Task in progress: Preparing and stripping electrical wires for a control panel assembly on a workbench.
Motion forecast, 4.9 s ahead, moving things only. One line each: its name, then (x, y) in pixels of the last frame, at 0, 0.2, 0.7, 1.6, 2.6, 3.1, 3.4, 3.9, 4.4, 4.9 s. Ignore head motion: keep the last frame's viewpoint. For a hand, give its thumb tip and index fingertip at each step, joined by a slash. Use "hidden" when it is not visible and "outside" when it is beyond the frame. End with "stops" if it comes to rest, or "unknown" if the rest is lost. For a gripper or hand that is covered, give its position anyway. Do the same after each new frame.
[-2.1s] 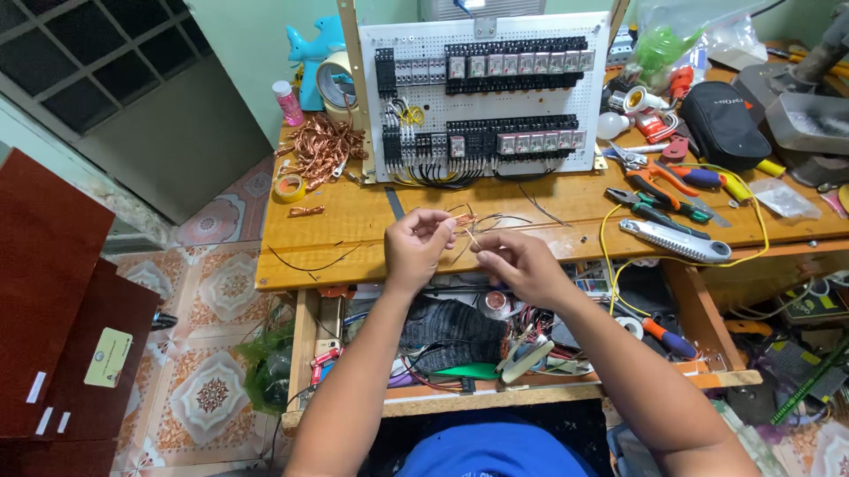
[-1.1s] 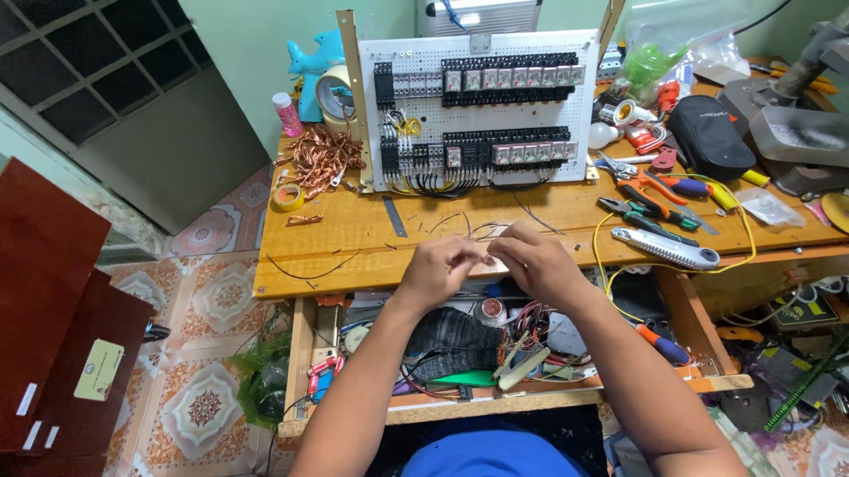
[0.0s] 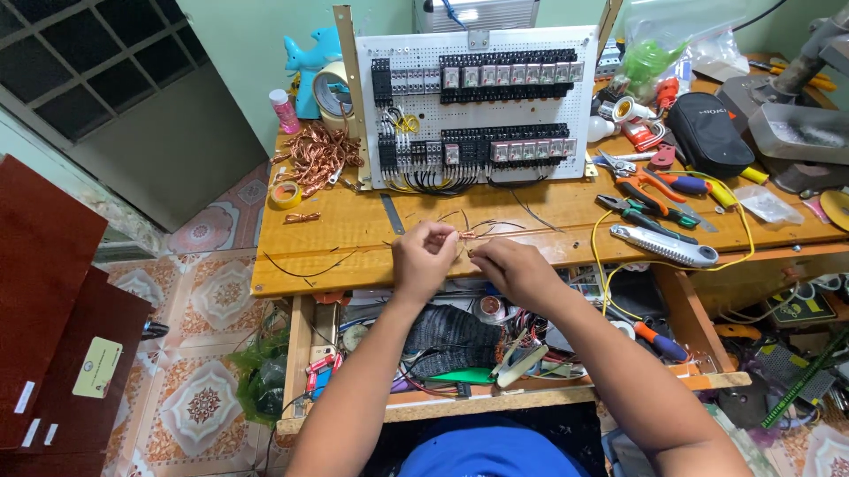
coiled bare copper wire: (466, 237) (483, 266) (466, 252) (462, 236) (496, 259) (473, 241) (475, 231) (492, 275) (478, 243) (485, 231)
left hand: (455, 236)/(452, 230) (472, 269)/(475, 261) (462, 252)/(461, 246) (479, 248)/(449, 210) (488, 272)/(496, 247) (469, 246)/(470, 228) (472, 241)/(471, 227) (481, 275)/(493, 276) (476, 251)/(476, 235) (479, 244)/(474, 232)
right hand: (474, 260)/(473, 260) (487, 257)/(487, 254) (475, 268)/(472, 264) (484, 242)/(483, 245) (505, 238)/(505, 243) (485, 253)/(488, 252) (495, 236)/(492, 237) (484, 257)/(484, 263) (483, 252)/(487, 249) (488, 239)/(491, 239)

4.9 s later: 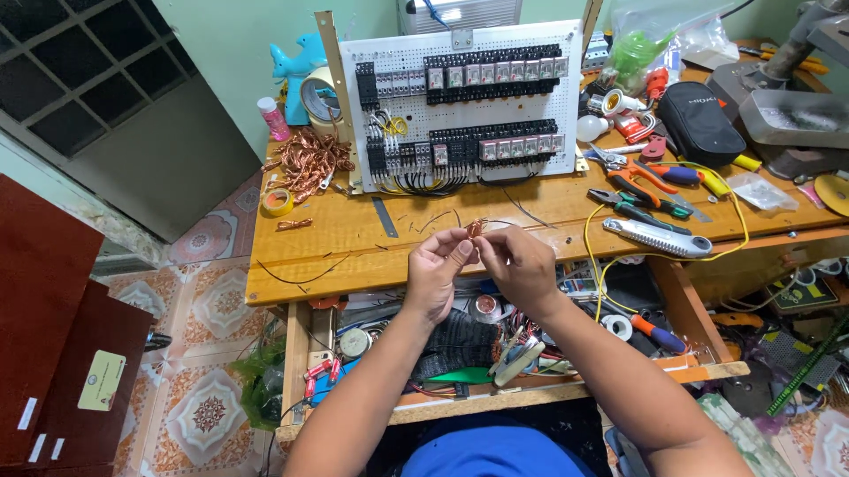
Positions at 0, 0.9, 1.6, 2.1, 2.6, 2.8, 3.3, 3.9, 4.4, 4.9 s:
coiled bare copper wire: (475, 231) (477, 237) (476, 242) (453, 225) (327, 161) (280, 137) hidden hidden hidden hidden
left hand: (470, 243)/(465, 232) (469, 246)/(475, 239) (481, 253)/(486, 242) (458, 232)/(462, 222) (319, 164)/(317, 163) (287, 139)/(280, 135) (315, 149)/(310, 151) (492, 230)/(517, 188) (506, 219)/(550, 175) (399, 219)/(394, 174)
right hand: (478, 238)/(481, 238) (476, 245)/(484, 228) (473, 248)/(476, 243) (491, 230)/(489, 215) (498, 217)/(496, 205) (496, 218)/(493, 206) (495, 221)/(493, 206) (499, 231)/(438, 187) (522, 262)/(519, 202) (582, 164)/(599, 131)

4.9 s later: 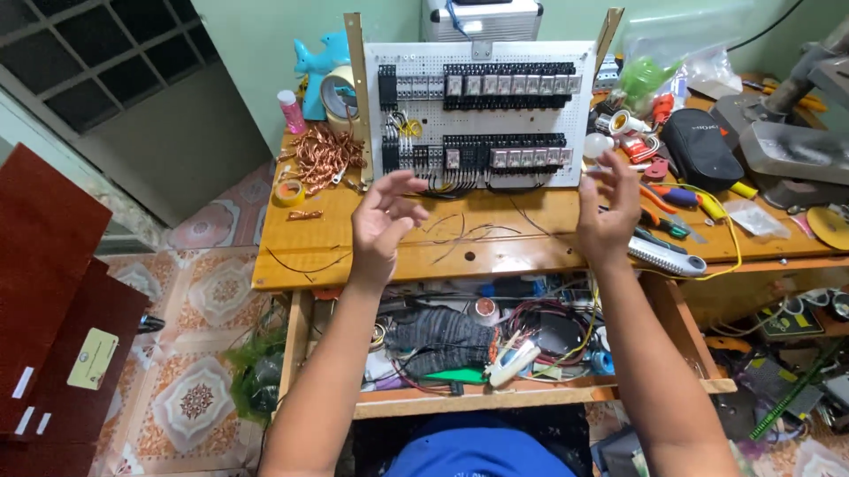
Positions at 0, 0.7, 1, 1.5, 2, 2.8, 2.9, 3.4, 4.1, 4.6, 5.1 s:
long thin black wire: hidden hidden hidden hidden hidden (482, 256) (480, 259) (451, 268) (357, 271) (388, 236) (417, 268)
left hand: (412, 218)/(411, 174) (462, 265)/(461, 251) (477, 365)/(483, 347) (483, 322)/(483, 317) (483, 258)/(485, 253) (488, 265)/(484, 246) (485, 278)/(483, 247) (324, 343)/(322, 362) (176, 406)/(176, 405) (183, 332)/(180, 334) (218, 313)/(220, 318)
right hand: (588, 179)/(607, 149) (619, 190)/(620, 178) (605, 196)/(602, 188) (574, 204)/(572, 186) (553, 232)/(555, 196) (498, 255)/(496, 250) (506, 247)/(505, 243) (581, 195)/(581, 199) (546, 149)/(529, 172) (627, 131)/(632, 136) (622, 230)/(628, 236)

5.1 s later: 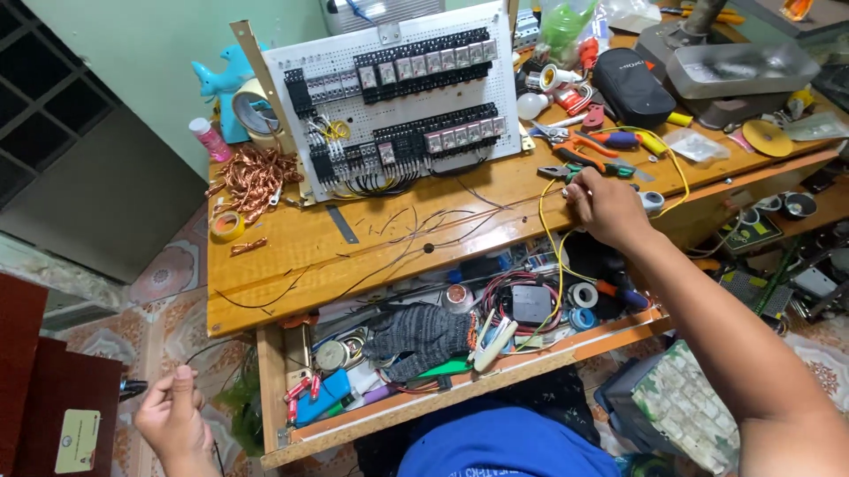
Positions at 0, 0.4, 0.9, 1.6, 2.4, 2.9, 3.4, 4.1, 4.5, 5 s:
long thin black wire: (378, 272) (372, 285) (405, 279) (528, 241) (508, 251) (506, 264) (507, 262) (514, 254) (506, 260) (499, 260)
loose utility knife blade: (341, 224) (341, 224) (341, 224) (341, 224) (341, 224) (346, 230) (345, 231) (458, 196) stops
bunch of black insulation scraps: (414, 227) (414, 227) (414, 227) (414, 227) (414, 227) (414, 227) (414, 227) (414, 227) (308, 252) (281, 268)
left hand: (182, 368)/(187, 372) (184, 378)/(192, 380) (234, 393)/(237, 389) (521, 233)/(519, 190) (354, 226)/(356, 211) (331, 229)/(343, 224) (323, 235)/(333, 229) (509, 217)/(505, 180) (407, 242)/(396, 206) (388, 249)/(373, 216)
right hand: (572, 186)/(579, 190) (540, 223)/(541, 227) (570, 208)/(567, 205) (607, 195)/(602, 199) (602, 192)/(599, 196) (606, 190)/(604, 195) (606, 190)/(604, 194) (609, 190)/(607, 194) (608, 188)/(606, 194) (598, 193)/(596, 197)

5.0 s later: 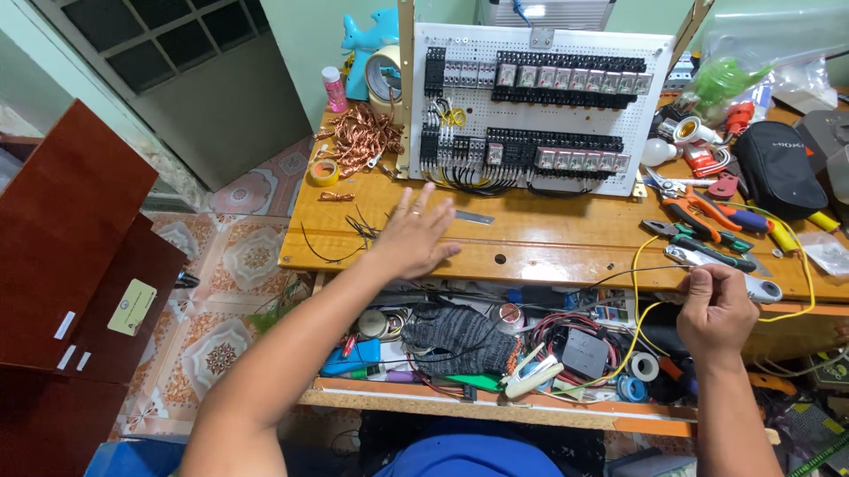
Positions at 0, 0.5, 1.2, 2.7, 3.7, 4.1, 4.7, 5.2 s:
small twisted copper bundle: (337, 196) (337, 196) (337, 196) (337, 196) (348, 192) (370, 170) hidden hidden
left hand: (463, 246)/(458, 210) (547, 276)/(544, 221) (443, 260)/(438, 206) (294, 232)/(301, 224) (354, 194)/(352, 191) (367, 162)/(365, 174) (376, 292)/(387, 246) (254, 228)/(252, 233)
right hand: (703, 269)/(699, 272) (707, 267)/(702, 272) (697, 268)/(694, 272) (696, 268)/(691, 273) (695, 270)/(695, 273) (699, 272)/(696, 275) (696, 271)/(693, 274) (686, 268)/(684, 273)

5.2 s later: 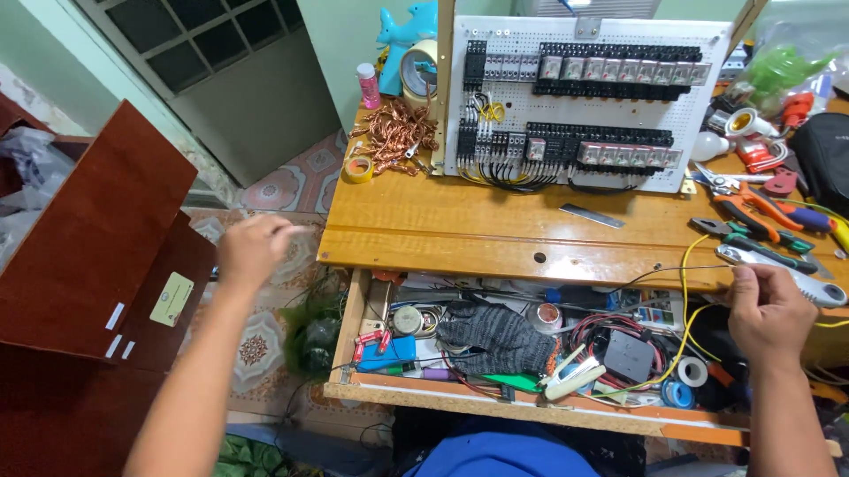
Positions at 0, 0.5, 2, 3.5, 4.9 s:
long thin black wire: (604, 297) (613, 289) (614, 290) (624, 265) (614, 261)
left hand: (296, 224)/(294, 228) (417, 227)/(395, 190) (380, 176)/(355, 124) (608, 267)/(608, 262) (597, 264)/(600, 259)
right hand: (745, 267)/(742, 272) (749, 268)/(747, 269) (731, 269)/(726, 270) (664, 280)/(667, 274) (661, 248)/(668, 244)

